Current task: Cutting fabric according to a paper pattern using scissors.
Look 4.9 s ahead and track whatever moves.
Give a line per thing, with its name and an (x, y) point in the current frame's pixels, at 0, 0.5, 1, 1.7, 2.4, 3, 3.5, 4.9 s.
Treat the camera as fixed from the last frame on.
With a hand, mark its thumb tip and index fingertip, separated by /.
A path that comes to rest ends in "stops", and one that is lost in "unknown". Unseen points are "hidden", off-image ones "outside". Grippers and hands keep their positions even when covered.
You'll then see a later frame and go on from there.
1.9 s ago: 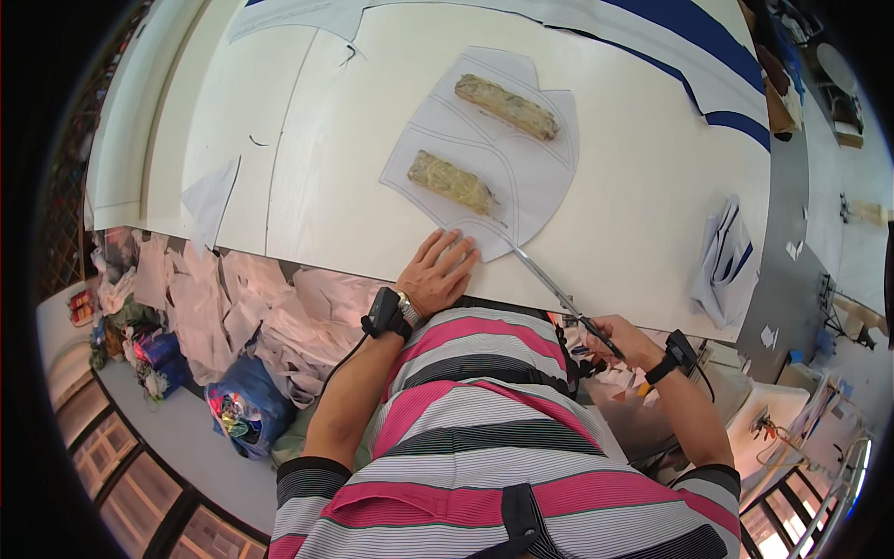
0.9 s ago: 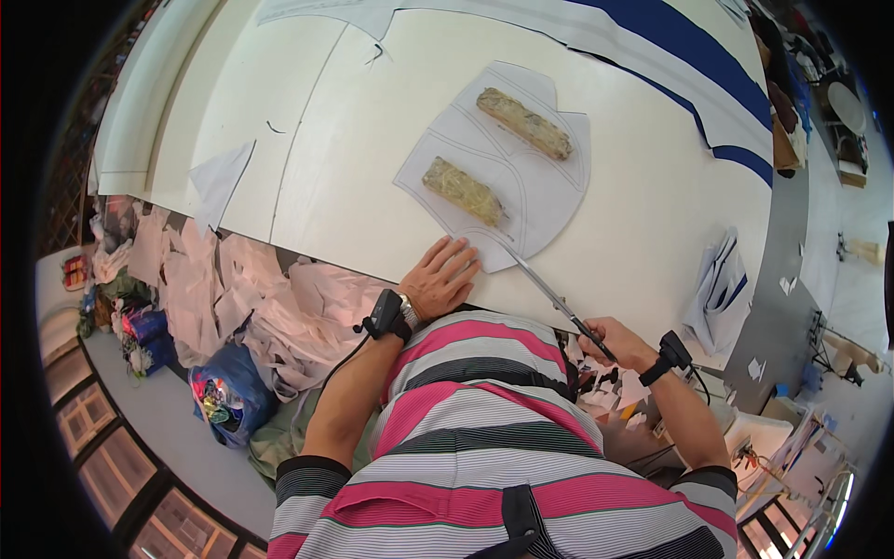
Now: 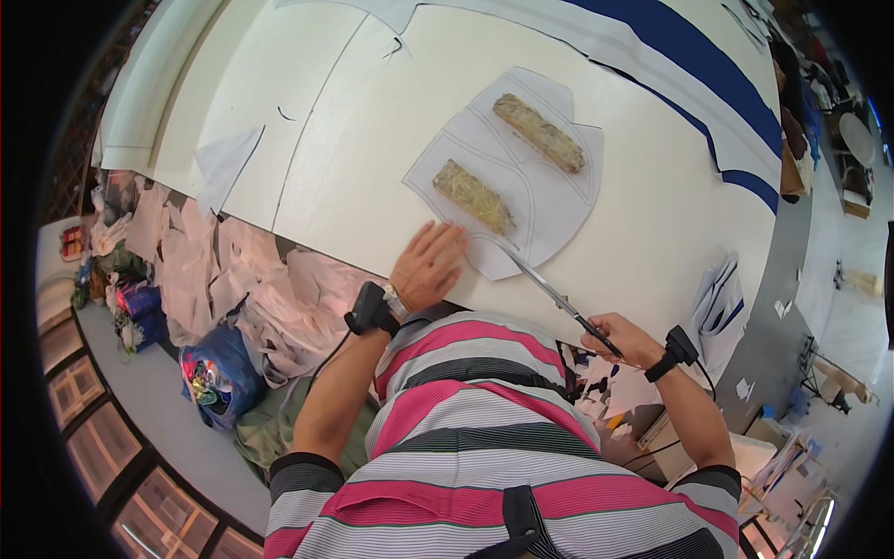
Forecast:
large black-handled tailor's scissors: (563, 300) (564, 296) (567, 287) (571, 274) (570, 257) (589, 308) (423, 373) (391, 292)
left hand: (457, 272)/(470, 246) (442, 251)/(460, 230) (441, 254)/(459, 235) (441, 256)/(459, 236) (441, 257)/(460, 239) (437, 255)/(455, 235) (420, 233)/(444, 227) (435, 233)/(454, 229)
right hand: (579, 338)/(595, 346) (582, 332)/(596, 340) (593, 319)/(607, 324) (603, 300)/(618, 304) (607, 280)/(627, 276) (612, 346)/(626, 348) (423, 415)/(399, 415) (353, 303)/(349, 312)

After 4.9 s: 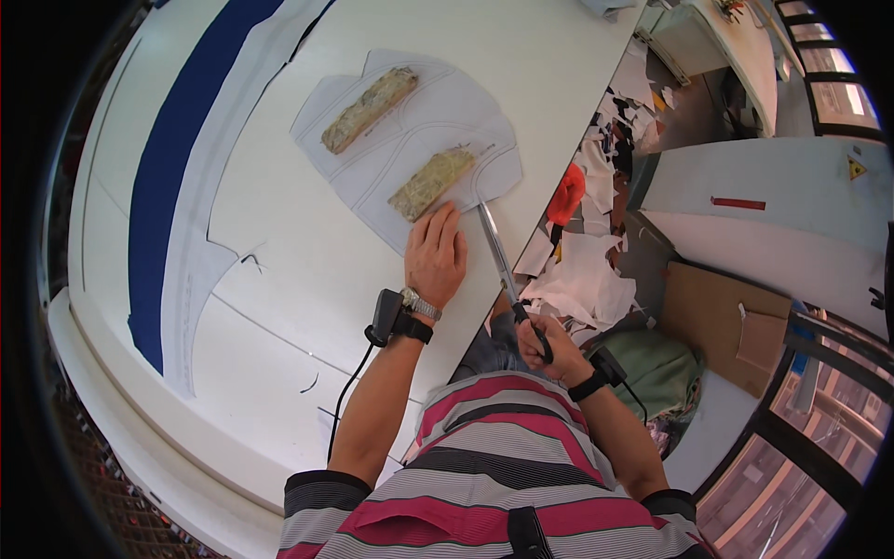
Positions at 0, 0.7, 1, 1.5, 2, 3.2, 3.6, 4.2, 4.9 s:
large black-handled tailor's scissors: (511, 288) (499, 289) (492, 290) (495, 290) (488, 293) (478, 286) (520, 280) (522, 246) (511, 253)
left hand: (457, 231)/(457, 211) (459, 233)/(456, 211) (458, 234)/(456, 211) (458, 235)/(457, 209) (458, 235)/(458, 210) (458, 234)/(457, 210) (456, 235)/(457, 211) (464, 180)/(470, 159) (471, 164)/(474, 145)
right hand: (516, 330)/(524, 336) (494, 330)/(501, 337) (489, 326)/(494, 338) (495, 325)/(497, 342) (482, 327)/(485, 342) (469, 322)/(468, 341) (507, 305)/(501, 327) (546, 270)/(524, 305) (514, 281)/(512, 305)

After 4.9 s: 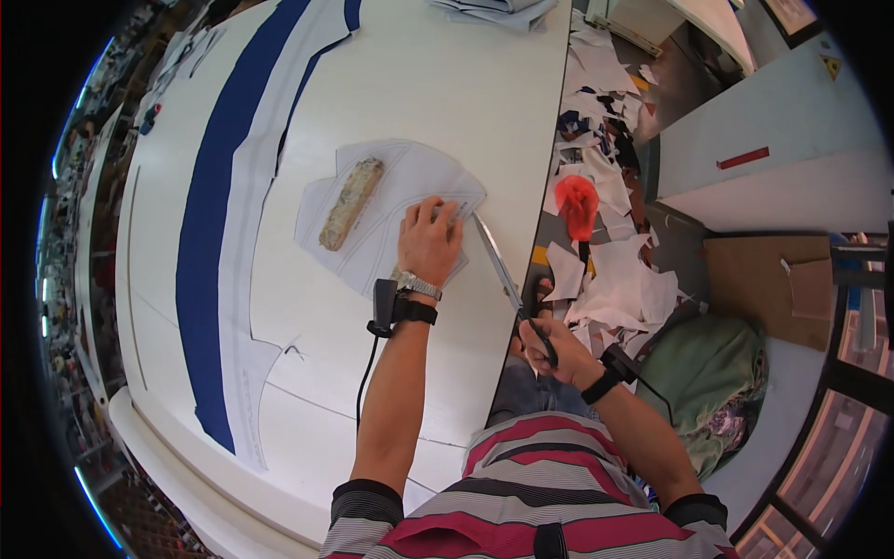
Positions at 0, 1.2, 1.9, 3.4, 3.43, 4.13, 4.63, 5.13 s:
large black-handled tailor's scissors: (514, 295) (541, 294) (567, 205) (559, 209) (559, 209) (558, 207) (550, 204) (538, 197)
left hand: (457, 223)/(453, 205) (456, 225)/(452, 205) (454, 236)/(440, 219) stops
right hand: (522, 321)/(528, 343) (561, 332)/(569, 344) (609, 194)/(625, 228) (594, 222)/(606, 228) (595, 220)/(606, 228) (592, 220)/(608, 225) (582, 218)/(599, 221) (571, 208)/(586, 210)

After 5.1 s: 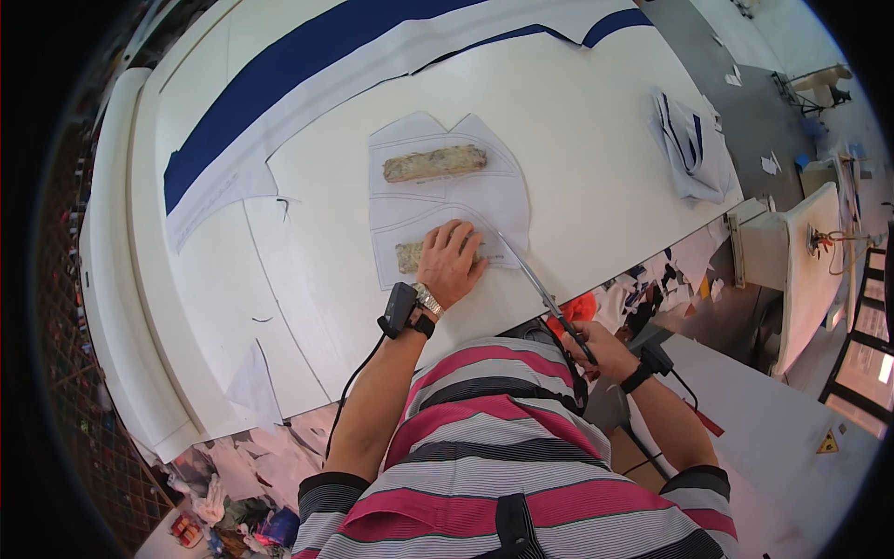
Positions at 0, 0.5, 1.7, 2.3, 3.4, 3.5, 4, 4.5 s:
large black-handled tailor's scissors: (550, 303) (546, 291) (540, 267) (541, 256) (543, 244) (544, 241) (544, 236) (545, 226)
left hand: (483, 261)/(480, 236) (482, 263)/(479, 235) (485, 262)/(480, 232) (485, 261)/(479, 231) (476, 253)/(454, 225) stops
right hand: (560, 335)/(567, 345) (558, 325)/(568, 335) (557, 295)/(568, 306) (561, 284)/(576, 296) (568, 260)/(590, 272) (567, 258)/(588, 269) (571, 256)/(587, 262) (573, 242)/(592, 248)

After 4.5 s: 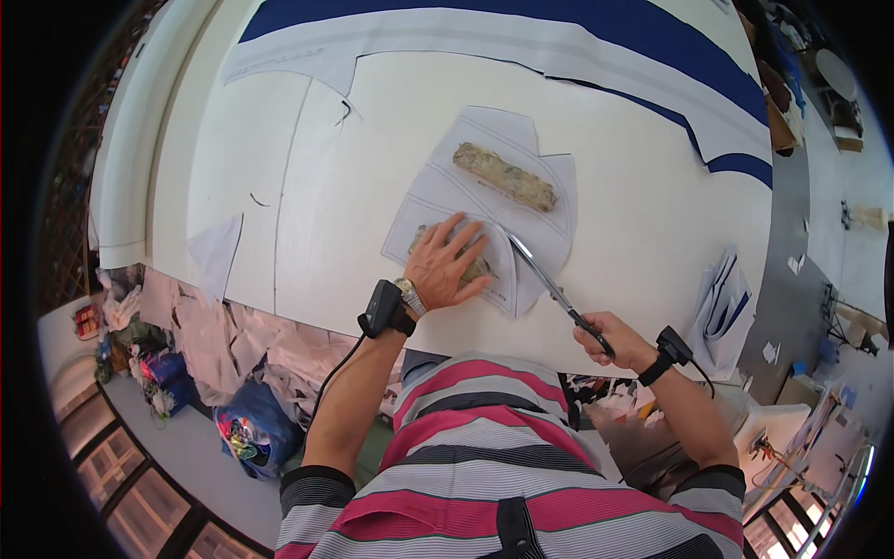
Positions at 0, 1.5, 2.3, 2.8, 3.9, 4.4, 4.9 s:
large black-handled tailor's scissors: (560, 296) (572, 267) (572, 254) (567, 246) (550, 237) (539, 240) (527, 240)
left hand: (486, 278)/(484, 238) (426, 253)/(422, 218) (428, 254)/(422, 219) unknown
right hand: (573, 329)/(584, 341) (597, 295)/(614, 301) (602, 284)/(619, 285) (600, 274)/(618, 273) (582, 265)/(602, 264) (570, 270)/(589, 270) (557, 275)/(579, 275)

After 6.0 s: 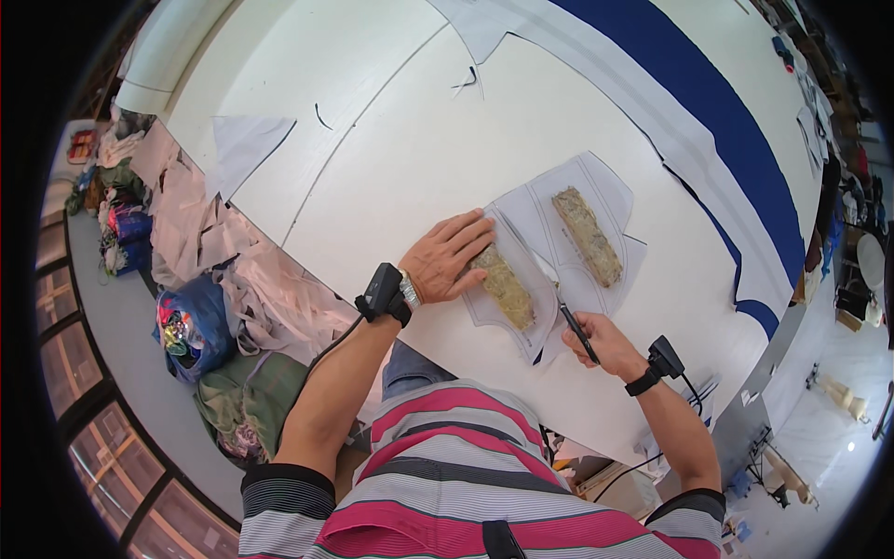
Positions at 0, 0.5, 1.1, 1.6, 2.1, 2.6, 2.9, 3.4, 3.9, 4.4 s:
large black-handled tailor's scissors: (555, 288) (562, 294) (585, 395) (537, 379) (488, 351) (486, 331) (479, 324) (497, 323) (483, 319) (501, 312)
yellowish tape-wrapped weight block: (503, 286) (503, 286) (492, 275) (414, 200) (408, 195) (412, 176) stops
small paper pattern piece with fabric: (522, 275) (522, 275) (518, 262) (445, 192) (433, 210) (438, 199) (438, 193) stops
left hand: (481, 271)/(491, 233) (480, 273)/(492, 235) (455, 269)/(470, 217) (372, 190)/(398, 147) (410, 139)/(443, 116) (421, 236)/(434, 224) (421, 235)/(436, 224) (423, 236)/(438, 224) (422, 234)/(439, 222) (416, 235)/(449, 222)
right hand: (559, 333)/(569, 341) (559, 347)/(571, 353) (555, 414)/(545, 421) (505, 404)/(500, 410) (465, 393)/(483, 406) (502, 362)/(492, 385) (498, 356)/(499, 379) (510, 359)/(511, 380) (508, 353)/(498, 377) (505, 348)/(520, 364)

